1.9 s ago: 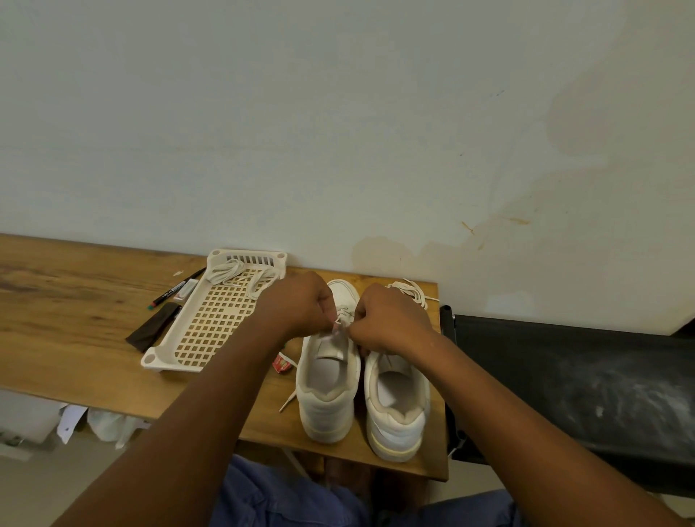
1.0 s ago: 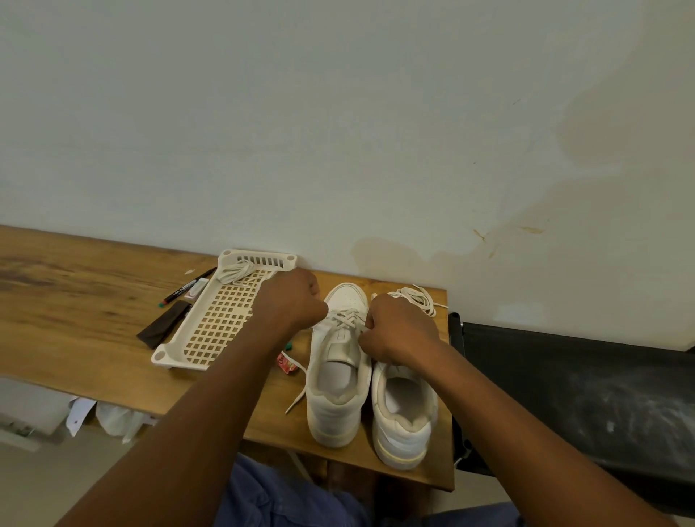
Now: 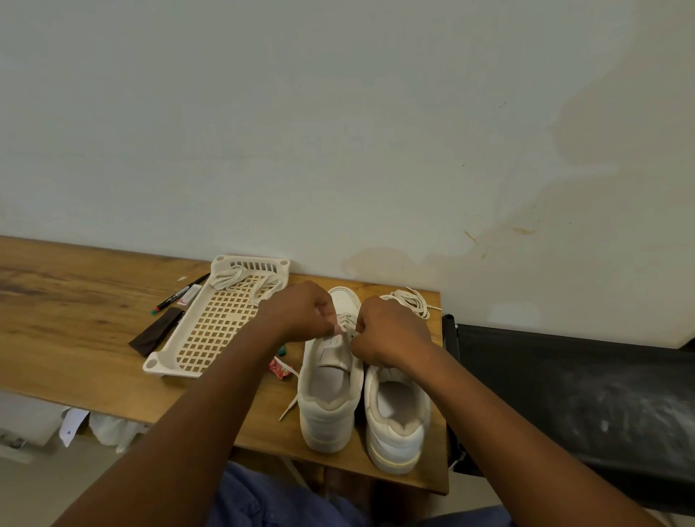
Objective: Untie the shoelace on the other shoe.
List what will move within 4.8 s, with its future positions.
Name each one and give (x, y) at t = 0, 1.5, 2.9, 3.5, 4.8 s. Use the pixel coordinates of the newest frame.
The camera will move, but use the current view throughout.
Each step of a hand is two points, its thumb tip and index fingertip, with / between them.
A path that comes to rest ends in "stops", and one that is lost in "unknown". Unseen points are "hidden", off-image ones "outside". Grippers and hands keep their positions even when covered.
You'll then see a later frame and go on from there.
white shoelace: (344, 325) (328, 324) (324, 324) (340, 324) (348, 325)
left hand: (335, 326)/(327, 321) (308, 336)/(307, 335) (310, 334)/(307, 334) (324, 331)/(342, 318) (334, 323)/(333, 323)
right hand: (362, 341)/(366, 336) (342, 308)/(341, 305) (341, 306)/(341, 306) (374, 304)/(396, 316) (367, 339)/(371, 337)

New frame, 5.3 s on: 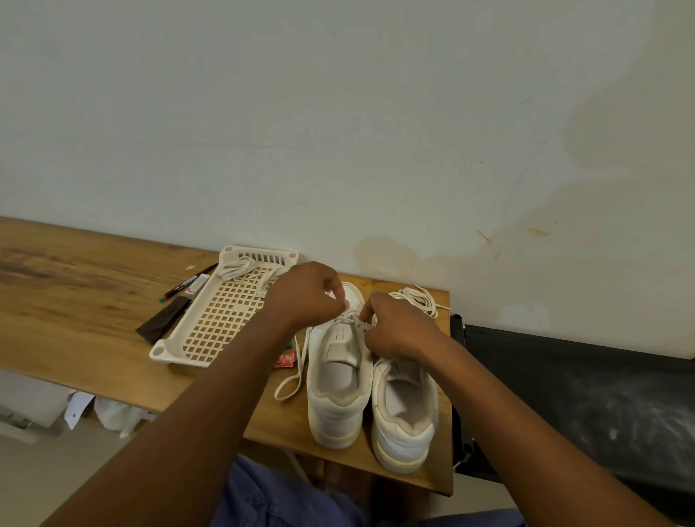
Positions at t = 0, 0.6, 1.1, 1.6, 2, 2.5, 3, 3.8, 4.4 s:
white shoelace: (346, 317) (344, 311) (349, 318) (348, 318) (343, 317) (334, 299) (348, 321) (317, 314) (308, 342)
left hand: (338, 304)/(340, 299) (342, 315)/(341, 304) (355, 332)/(348, 322) (345, 316)/(344, 313) (332, 304)/(333, 303) (282, 241)/(285, 237) (348, 329)/(346, 323) (302, 278)/(294, 290) (330, 327)/(306, 329)
right hand: (372, 334)/(362, 316) (375, 333)/(361, 318) (367, 332)/(360, 314) (370, 336)/(359, 316) (371, 334)/(359, 316) (372, 336)/(360, 318) (366, 335)/(358, 314) (369, 335)/(361, 322) (332, 324)/(329, 312)

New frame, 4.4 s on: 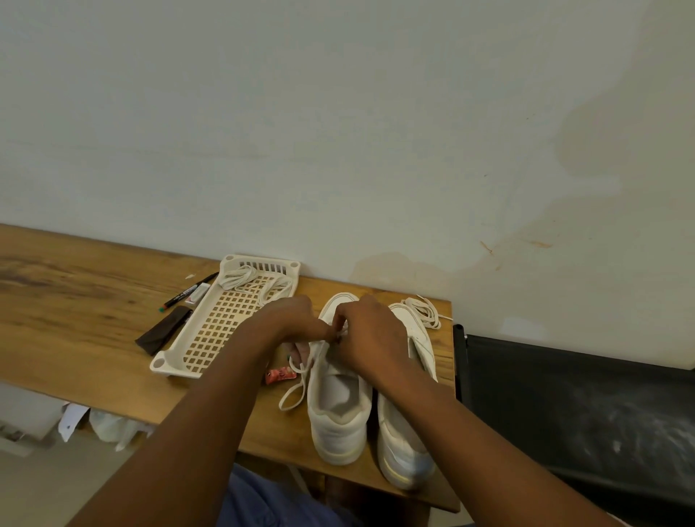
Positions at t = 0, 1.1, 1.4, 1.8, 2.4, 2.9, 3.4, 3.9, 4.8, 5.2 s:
white shoelace: (312, 354) (344, 321) (353, 318) (299, 367) (346, 321) (339, 324) (355, 326) (350, 327) (356, 326) (350, 322)
left hand: (334, 339)/(309, 340) (337, 333)/(315, 348) (331, 334)/(315, 340) (325, 334)/(316, 345) (312, 338)/(310, 347) (316, 334)/(310, 343) (337, 325)/(320, 315) (341, 321)/(341, 322) (360, 327)/(351, 317) (330, 303)/(328, 302)
right hand: (336, 336)/(333, 323) (367, 300)/(362, 303) (404, 277)/(403, 270) (333, 326)/(340, 322) (373, 299)/(369, 291) (359, 299)/(362, 303) (404, 326)/(410, 330) (353, 335)/(360, 337) (377, 337)/(370, 324) (389, 334)/(374, 329)

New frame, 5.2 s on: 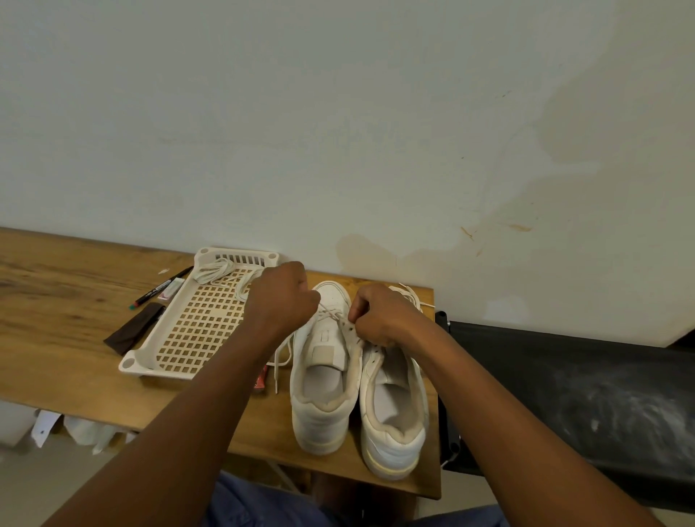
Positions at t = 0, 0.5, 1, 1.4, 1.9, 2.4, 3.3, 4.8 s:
left hand: (307, 295)/(305, 293) (321, 304)/(319, 304) (332, 317)/(329, 315) (296, 287)/(290, 289) (332, 315)/(331, 316) (330, 314)/(334, 313) (330, 313)/(323, 313) (298, 331)/(298, 323)
right hand: (368, 324)/(353, 320) (365, 323)/(350, 317) (365, 327)/(349, 317) (362, 325)/(347, 316) (359, 326)/(348, 315) (359, 328)/(350, 313) (361, 326)/(349, 314) (346, 302)/(348, 297)

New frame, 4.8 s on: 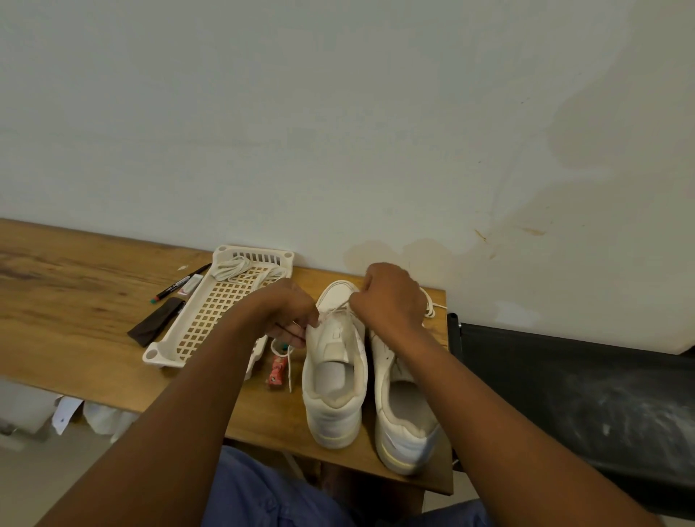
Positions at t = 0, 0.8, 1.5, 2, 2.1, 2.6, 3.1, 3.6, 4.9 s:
white shoelace: (339, 311) (345, 301) (340, 309) (326, 320) (328, 316) (325, 319) (352, 296) (329, 316) (351, 311)
left hand: (316, 328)/(315, 320) (317, 327)/(314, 320) (315, 327)/(314, 320) (315, 325)/(314, 320) (315, 325)/(314, 319) (315, 323)/(313, 320) (320, 322)/(313, 318) (323, 322)/(310, 325) (337, 305)/(336, 307)
right hand: (363, 301)/(364, 296) (374, 286)/(367, 291) (368, 283)/(360, 289) (329, 319)/(332, 313) (345, 304)/(341, 306) (324, 316)/(332, 308) (391, 279)/(385, 279) (334, 315)/(334, 317) (372, 322)/(374, 325)

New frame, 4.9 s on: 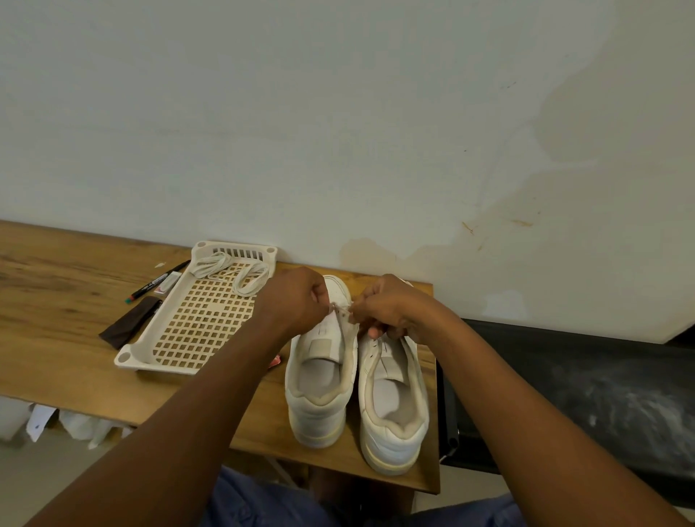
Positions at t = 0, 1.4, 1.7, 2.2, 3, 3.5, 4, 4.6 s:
white shoelace: (335, 308) (321, 293) (324, 295) (316, 296) (305, 293) (331, 302) (326, 297) (313, 285)
left hand: (321, 301)/(319, 304) (318, 285)/(317, 288) (330, 302)/(330, 289) (293, 285)/(291, 283) (283, 280)/(288, 279) (321, 295)/(322, 296) (324, 290)/(326, 280) (299, 279)/(299, 271)

